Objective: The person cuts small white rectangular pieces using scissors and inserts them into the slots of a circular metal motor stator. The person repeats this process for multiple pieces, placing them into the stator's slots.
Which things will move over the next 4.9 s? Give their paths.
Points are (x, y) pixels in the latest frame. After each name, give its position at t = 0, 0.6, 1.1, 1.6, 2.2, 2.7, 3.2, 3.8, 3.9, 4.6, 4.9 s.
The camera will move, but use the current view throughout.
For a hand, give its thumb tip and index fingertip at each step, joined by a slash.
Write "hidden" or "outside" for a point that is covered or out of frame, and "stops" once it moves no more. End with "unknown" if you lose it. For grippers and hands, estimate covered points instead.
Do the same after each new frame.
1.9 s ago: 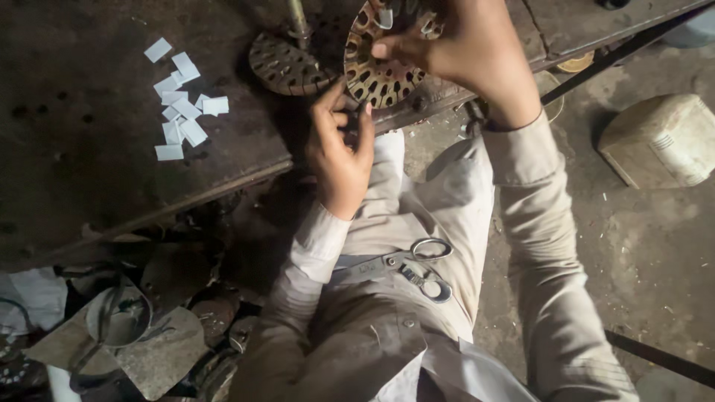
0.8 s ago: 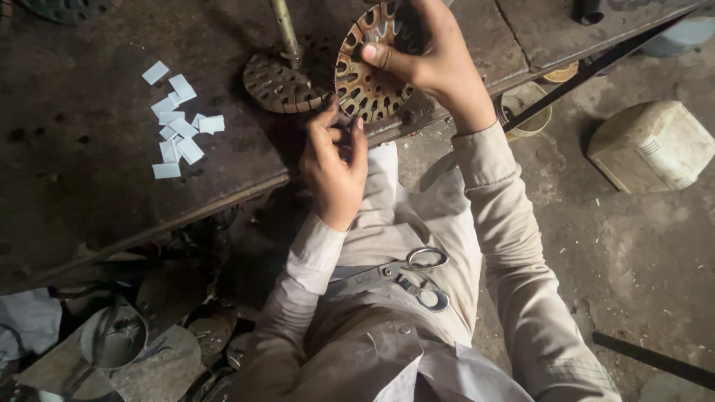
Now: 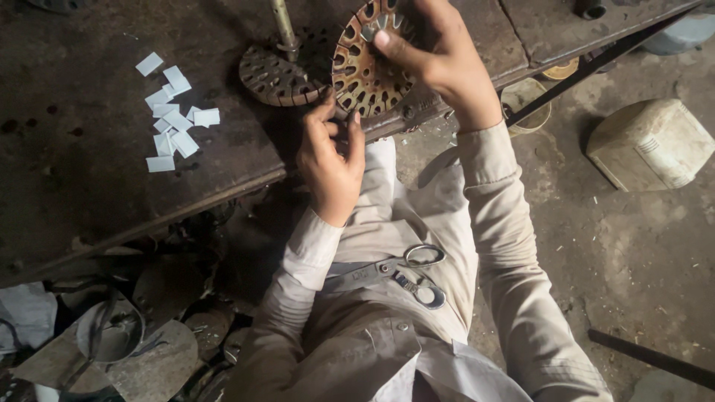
rusty slotted motor stator: (378, 57) (377, 55) (361, 70) stops
large metal scissors: (384, 269) (384, 269) (384, 269) (376, 276) (352, 244) (305, 221) (296, 221) (293, 220) (294, 219) (297, 219) (299, 216)
small white insulation piece: hidden hidden hidden hidden hidden (240, 195) (244, 195) (246, 194) (247, 193) (253, 189) (256, 191)
left hand: (357, 120)/(332, 97) (357, 116)/(334, 96) (355, 130)/(332, 97) (244, 150)/(207, 135) (220, 145)/(187, 124) (228, 205)/(227, 194) (247, 200)/(238, 189) (246, 201)/(237, 194) (246, 201)/(237, 193) (248, 196)/(240, 190) (253, 201)/(245, 196)
right hand: (377, 39)/outside (372, 39)/(380, 1) (412, 77)/(428, 40) (430, 296)/(408, 266) (363, 279)/(361, 263) (315, 267)/(314, 238) (294, 250)/(304, 233) (292, 244)/(296, 229) (291, 243)/(298, 228) (292, 242)/(301, 222) (292, 235)/(304, 224)

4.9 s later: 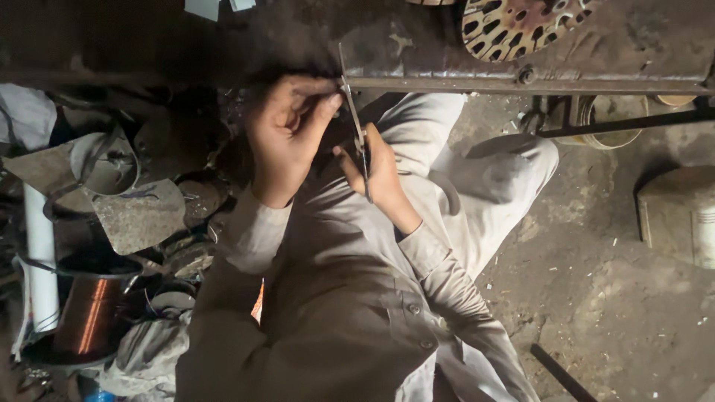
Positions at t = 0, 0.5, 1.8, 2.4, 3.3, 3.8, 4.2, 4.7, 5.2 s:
rusty slotted motor stator: (527, 17) (527, 17) (527, 17) (527, 17) (527, 17) (527, 17) (527, 17) outside (605, 49)
large metal scissors: (360, 136) (362, 139) (366, 136) (394, 164) (405, 242) stops
small white insulation piece: (343, 88) (346, 90) (348, 90) (298, 75) (480, 201) (476, 193) (454, 194) (523, 156) (649, 86)
left hand: (334, 98)/(328, 87) (338, 100)/(333, 91) (343, 100)/(337, 88) (295, 84)/(279, 72) (472, 208)/(480, 200) (468, 203)/(462, 200) (451, 187)/(437, 180) (558, 6)/outside (603, 81)/(707, 20)
right hand: (336, 149)/(355, 145) (349, 152)/(359, 146) (357, 157)/(370, 147) (395, 185)/(411, 165) (479, 215)/(486, 206) (485, 206)/(487, 202) (451, 206)/(469, 197) (618, 2)/outside (634, 94)/outside

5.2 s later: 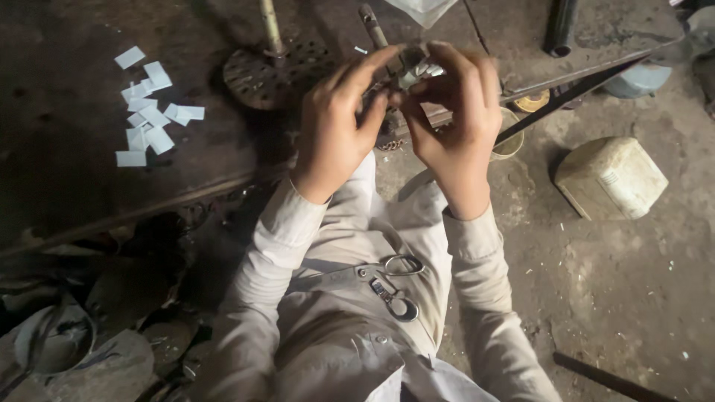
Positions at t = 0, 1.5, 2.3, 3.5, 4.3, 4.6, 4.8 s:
rusty slotted motor stator: (404, 74) (401, 142) (415, 94) (336, 87) stops
large metal scissors: (363, 272) (363, 272) (363, 272) (387, 264) (353, 234) (310, 219) (304, 223)
left hand: (385, 93)/(395, 45) (373, 159)/(381, 134) (370, 116)/(368, 87) (307, 96)/(302, 78) (212, 124)/(183, 110) (210, 124)/(185, 111) (205, 130)/(192, 128)
right hand: (400, 92)/(437, 47) (430, 159)/(439, 150) (435, 89)/(462, 48) (420, 296)/(409, 258) (361, 278)/(376, 239) (306, 260)/(319, 232) (294, 256)/(308, 238)

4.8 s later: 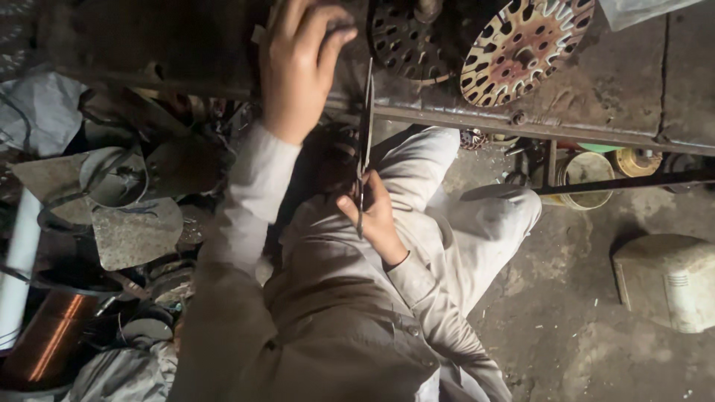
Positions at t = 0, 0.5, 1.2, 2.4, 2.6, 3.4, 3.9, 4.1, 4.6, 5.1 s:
large metal scissors: (362, 173) (363, 170) (362, 168) (365, 166) (364, 167) (367, 167) (375, 170) (401, 204) (427, 257) (427, 257)
small white insulation piece: hidden (347, 113) (330, 142) (350, 118) (349, 121) (360, 134) (328, 109) (295, 97) (460, 201) (457, 205)
left hand: (345, 29)/(337, 19) (348, 116)/(345, 103) (327, 107)/(332, 117) (348, 127)/(343, 113) (348, 128)/(342, 118) (350, 135)/(347, 129) (331, 114)/(320, 107) (308, 107)/(297, 89) (452, 205)/(468, 197) (447, 210)/(452, 199)
right hand: (335, 197)/(354, 188) (334, 194)/(357, 184) (335, 191)/(359, 186) (335, 186)/(357, 180) (341, 190)/(355, 179) (343, 187)/(362, 176) (354, 189)/(373, 192) (382, 232)/(403, 210) (474, 238)/(470, 228) (460, 218)/(467, 208)

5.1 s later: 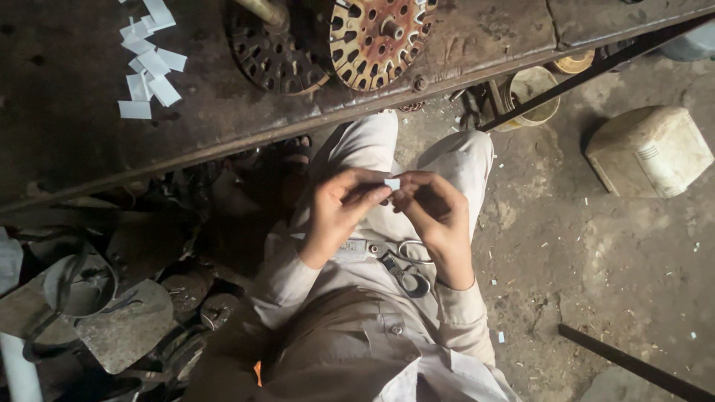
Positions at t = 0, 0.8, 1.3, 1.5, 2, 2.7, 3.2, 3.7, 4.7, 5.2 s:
rusty slotted motor stator: (382, 29) (382, 29) (411, 17) (409, 22) (412, 24) (407, 18) (405, 15) (400, 16) (365, 37) (365, 37)
large metal scissors: (374, 249) (374, 249) (374, 249) (374, 249) (374, 249) (374, 249) (374, 249) (374, 249) (361, 240) (282, 203)
small white insulation piece: (392, 184) (375, 192) (383, 123) (387, 90) outside outside hidden hidden hidden hidden
small white insulation piece: (135, 109) (135, 109) (135, 109) (135, 109) (135, 109) (135, 109) (135, 109) (135, 109) (89, 166) (210, 174)
left hand: (387, 193)/(387, 180) (370, 186)/(356, 183) (381, 96)/(344, 31) (371, 104)/(348, 46) (366, 104)/(346, 47) (362, 102)/(344, 41) (362, 101)/(342, 41) (365, 100)/(344, 45) (122, 155)/(98, 154) (226, 175)/(212, 160)
right hand: (399, 196)/(402, 183) (380, 207)/(386, 191) outside (410, 10)/outside (405, 16)/outside outside outside (401, 6)/outside (382, 267)/(398, 250) (278, 242)/(291, 204)

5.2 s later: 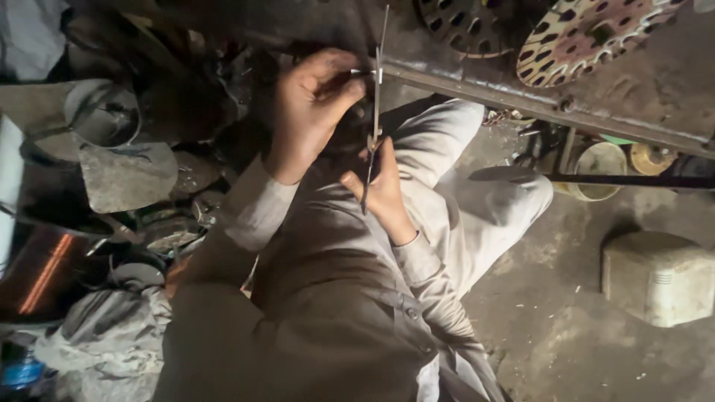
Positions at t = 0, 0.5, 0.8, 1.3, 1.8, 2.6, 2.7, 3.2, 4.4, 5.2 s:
rusty slotted motor stator: (585, 29) (585, 29) (585, 29) (585, 29) (585, 29) (585, 29) (585, 29) (585, 29) (585, 29) (637, 25)
large metal scissors: (374, 140) (379, 135) (377, 137) (378, 134) (418, 187) (414, 226) stops
small white insulation piece: (366, 74) (372, 73) (373, 71) (372, 80) (354, 43) (502, 214) (505, 213) (494, 207) (569, 226) hidden
left hand: (360, 82)/(356, 60) (363, 86)/(362, 69) (366, 85)/(362, 69) (368, 91)/(365, 77) (339, 57)/(330, 37) (476, 220)/(490, 207) (476, 215)/(485, 205) (457, 197)/(458, 190) (540, 106)/(586, 17) (584, 92)/(625, 11)
right hand: (341, 173)/(369, 144) (345, 154)/(370, 151) (360, 163)/(371, 153) (362, 156)/(375, 153) (415, 214)/(429, 198) (475, 221)/(478, 205) (478, 218)/(481, 204) (474, 206)/(477, 200) (510, 207)/(521, 213) (701, 41)/outside

